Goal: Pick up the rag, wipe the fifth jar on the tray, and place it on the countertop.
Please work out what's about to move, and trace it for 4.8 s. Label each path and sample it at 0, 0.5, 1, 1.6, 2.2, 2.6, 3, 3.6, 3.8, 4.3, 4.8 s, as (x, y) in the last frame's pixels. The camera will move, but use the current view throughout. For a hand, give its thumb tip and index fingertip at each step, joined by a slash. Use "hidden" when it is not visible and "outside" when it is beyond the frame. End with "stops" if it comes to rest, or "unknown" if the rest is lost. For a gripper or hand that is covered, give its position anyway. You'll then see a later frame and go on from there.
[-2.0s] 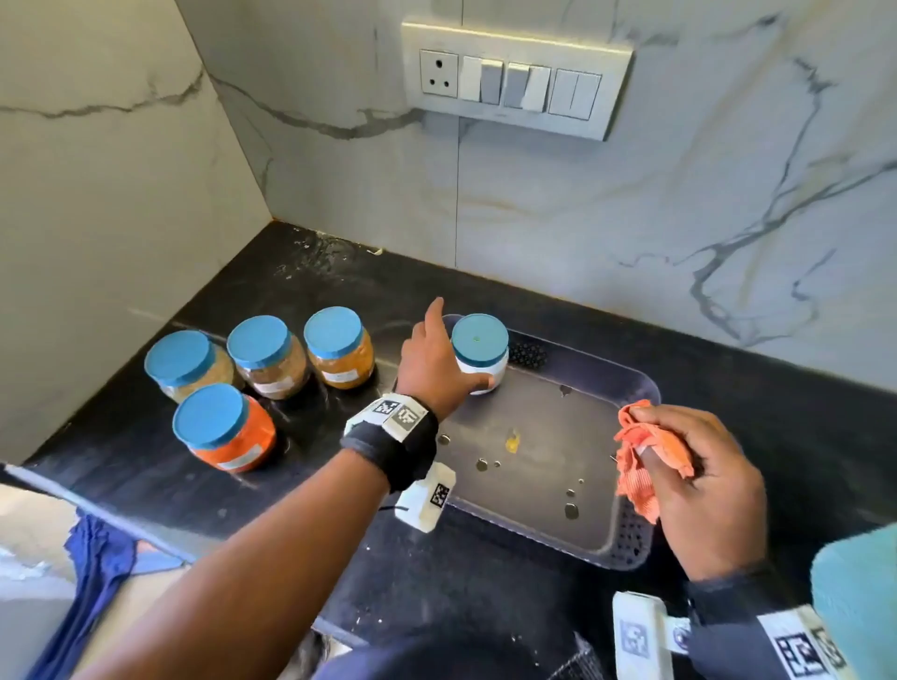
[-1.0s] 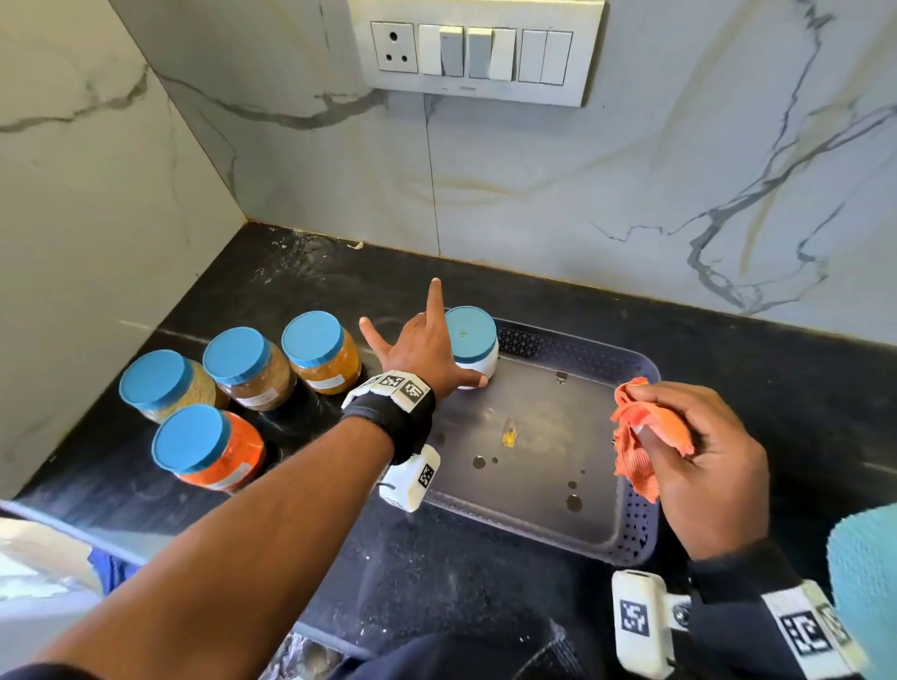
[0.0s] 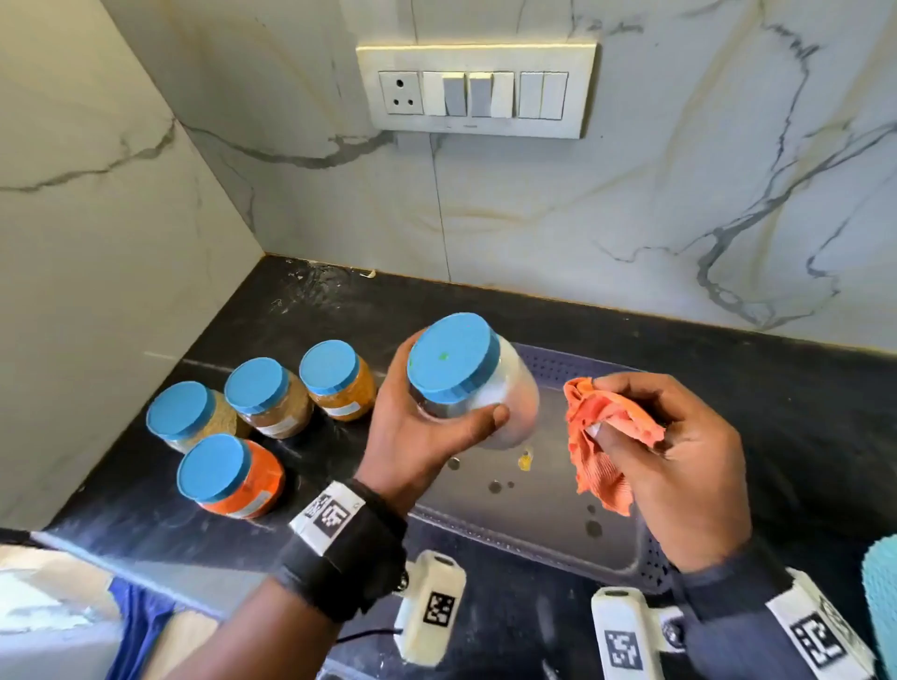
salt jar with blue lid: (474, 381) (481, 406) (475, 395) (491, 421) (490, 446) (482, 445) (471, 431) (477, 433) (478, 438) (480, 400) (460, 425)
orange rag: (605, 440) (613, 415) (468, 481) (513, 414) (497, 405) (485, 405) (450, 454) (518, 422) (489, 391) (442, 482) (501, 464)
left hand: (499, 415)/(446, 333) (515, 468)/(440, 332) (509, 474)/(468, 357) (511, 480)/(473, 362) (505, 496)/(486, 378) (502, 497)/(481, 375) (493, 495)/(482, 376) (488, 492)/(468, 366) (487, 490)/(469, 360) (493, 489)/(474, 370) (472, 483)/(445, 364)
right hand: (592, 422)/(601, 396) (600, 390)/(596, 364) (528, 466)/(461, 433) (531, 424)/(522, 396) (503, 406)/(519, 399) (489, 415)/(503, 398) (453, 467)/(469, 454) (527, 431)/(531, 411) (523, 403)/(507, 364) (448, 486)/(455, 474) (535, 478)/(508, 445)

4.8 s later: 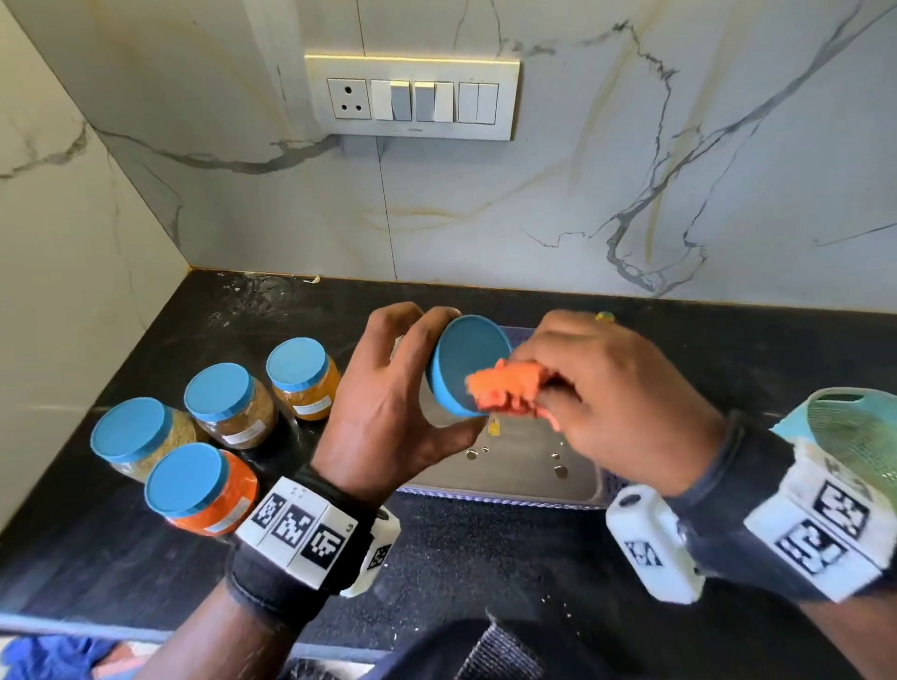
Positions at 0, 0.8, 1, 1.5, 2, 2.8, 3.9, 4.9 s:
salt jar with blue lid: (464, 370) (469, 362) (459, 366) (462, 369) (451, 363) (447, 351) (443, 346) (461, 345)
orange rag: (510, 388) (523, 382) (575, 321) (523, 332) (494, 358) (503, 402) (512, 404) (516, 340)
left hand: (481, 418)/(446, 318) (502, 414)/(460, 313) (473, 364)/(453, 309) (495, 372)/(467, 312) (461, 330)/(454, 308) (456, 309)/(456, 300) (451, 305)/(445, 290) (463, 301)/(466, 290)
right hand: (541, 392)/(512, 373) (532, 370)/(501, 356) (572, 304)/(552, 292) (524, 328)/(499, 297) (511, 327)/(470, 323) (507, 374)/(473, 371) (506, 378)/(478, 375) (525, 338)/(487, 324)

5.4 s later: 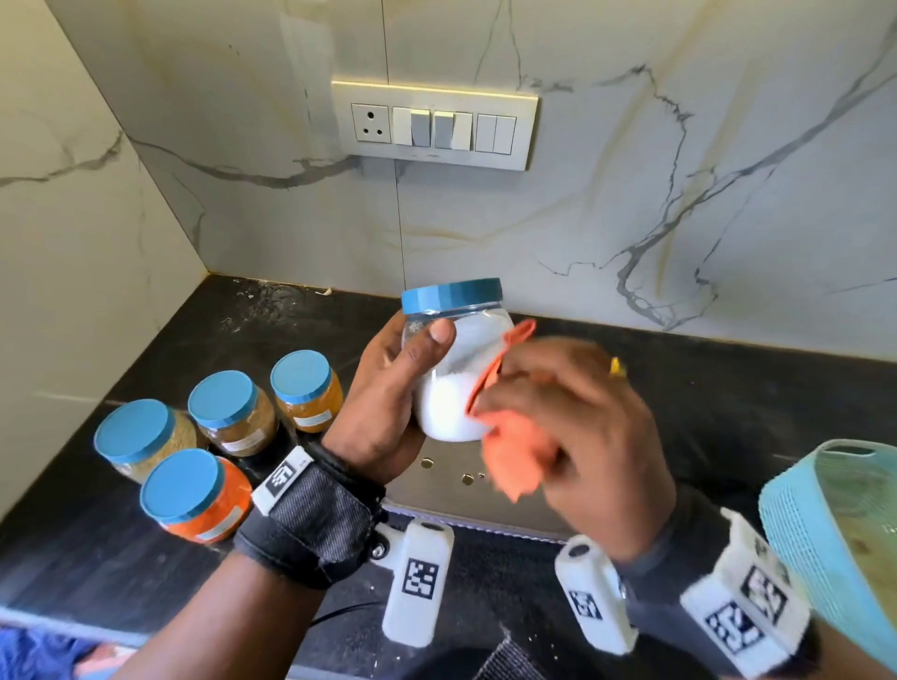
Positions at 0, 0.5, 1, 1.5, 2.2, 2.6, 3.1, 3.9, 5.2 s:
salt jar with blue lid: (458, 360) (462, 340) (466, 354) (452, 343) (457, 361) (463, 355) (468, 338) (459, 349) (473, 351)
orange rag: (516, 435) (509, 417) (516, 396) (503, 453) (514, 374) (543, 360) (511, 398) (499, 395) (488, 469)
left hand: (454, 318)/(465, 307) (428, 297)/(481, 300) (471, 327)/(487, 314) (440, 308)/(476, 303) (434, 321)/(488, 316) (431, 320)/(493, 309) (426, 302)/(487, 308) (442, 307)/(482, 313) (453, 318)/(508, 325)
right hand: (515, 411)/(486, 402) (507, 402)/(489, 387) (527, 381)/(496, 367) (510, 419)/(481, 412) (528, 365)/(485, 344) (529, 346)/(519, 324) (523, 380)/(497, 357) (510, 374)/(477, 355) (491, 423)/(467, 416)

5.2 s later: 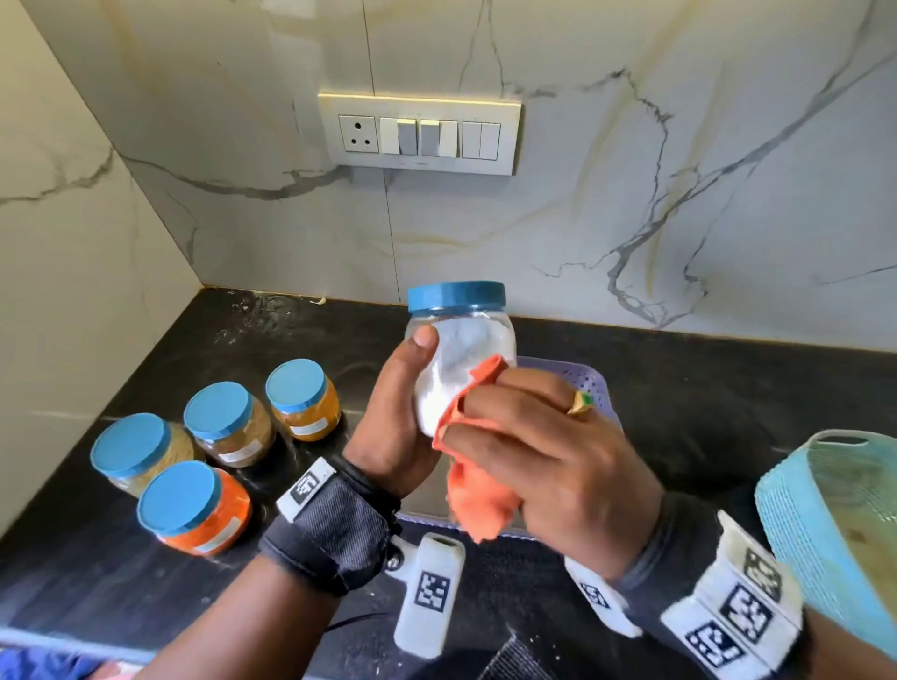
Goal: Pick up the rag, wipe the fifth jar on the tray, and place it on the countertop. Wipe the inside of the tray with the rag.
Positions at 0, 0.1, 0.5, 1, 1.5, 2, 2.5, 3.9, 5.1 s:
salt jar with blue lid: (461, 353) (467, 358) (454, 354) (428, 383) (286, 469) (294, 470) (286, 478) (285, 458) (285, 458)
orange rag: (478, 470) (486, 425) (504, 419) (481, 463) (399, 487) (472, 440) (496, 452) (562, 365) (436, 402)
purple perforated plastic tray: (505, 451) (505, 451) (505, 451) (505, 451) (505, 451) (505, 451) (505, 451) (497, 443) (482, 426)
left hand: (439, 322)/(496, 328) (466, 326)/(503, 327) (443, 312)/(487, 314) (425, 368)/(439, 338) (312, 455)/(294, 398) (289, 495)/(285, 425) (271, 506)/(282, 432) (386, 432)/(383, 420) (397, 487)/(393, 419)
right hand: (480, 424)/(456, 418) (506, 385)/(465, 380) (511, 395)/(483, 384) (477, 446)/(459, 426) (411, 478)/(367, 475) (484, 441)/(445, 421) (505, 454)/(473, 432) (564, 364)/(555, 351) (450, 415)/(451, 403)

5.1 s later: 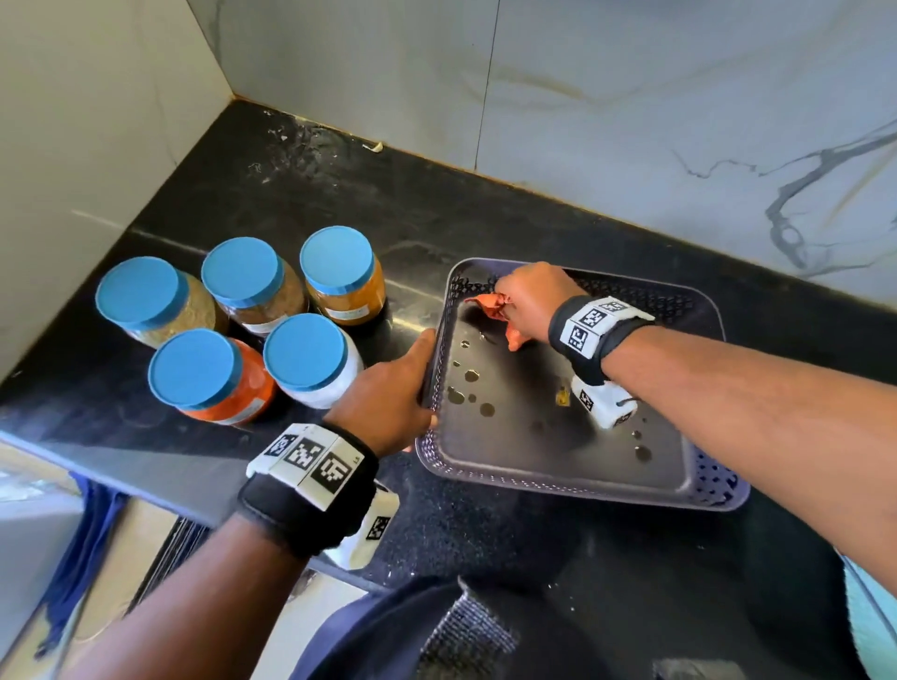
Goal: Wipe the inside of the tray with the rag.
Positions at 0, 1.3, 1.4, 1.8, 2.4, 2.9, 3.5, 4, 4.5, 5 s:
orange rag: (498, 314) (449, 467) (449, 464) (482, 341) (535, 422) (499, 498) (483, 350) (670, 389) (488, 359) (669, 380)
purple perforated plastic tray: (575, 386) (582, 410) (583, 416) (591, 426) (599, 443) (604, 451) (612, 451) (619, 457) stops
left hand: (440, 412)/(447, 331) (455, 403)/(446, 322) (455, 400)/(451, 326) (456, 407)/(455, 361) (465, 414)/(461, 363) (460, 414)/(464, 361) (480, 374)/(471, 325) (475, 368)/(473, 348) stops
right hand: (512, 333)/(515, 319) (477, 476)/(460, 475) (466, 472)/(449, 468) (507, 345)/(495, 347) (559, 429)/(545, 429) (529, 497)/(509, 504) (503, 363)/(490, 359) (701, 411)/(682, 414) (505, 369)/(494, 369) (671, 364)/(701, 398)

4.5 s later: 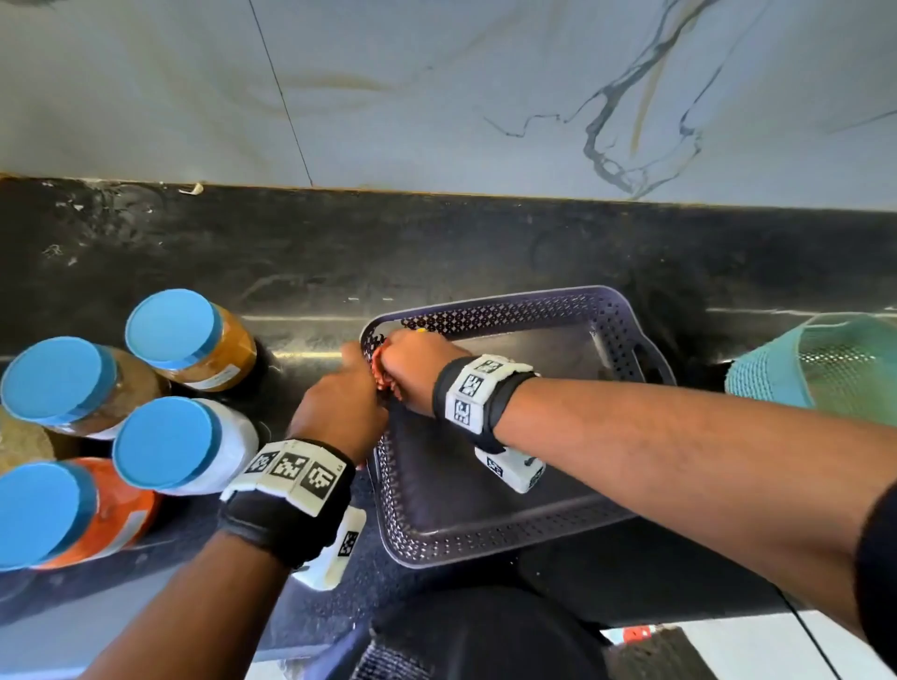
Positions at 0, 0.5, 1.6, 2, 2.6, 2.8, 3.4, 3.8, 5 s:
orange rag: (383, 370) (552, 329) (551, 326) (551, 325) (495, 388) (545, 346) (544, 356) (512, 347) (390, 339)
purple perforated plastic tray: (516, 425) (523, 422) (514, 417) (518, 416) (515, 410) (516, 410) (516, 415) (507, 375) (471, 353)
left hand: (378, 388)/(366, 366) (375, 388)/(361, 366) (381, 385)/(360, 366) (383, 390)/(358, 370) (369, 388)/(356, 370) (379, 393)/(358, 376) (367, 387)/(355, 367) (379, 300)/(342, 269) (316, 281)/(315, 282)
right hand: (402, 375)/(393, 378) (549, 314)/(582, 336) unknown

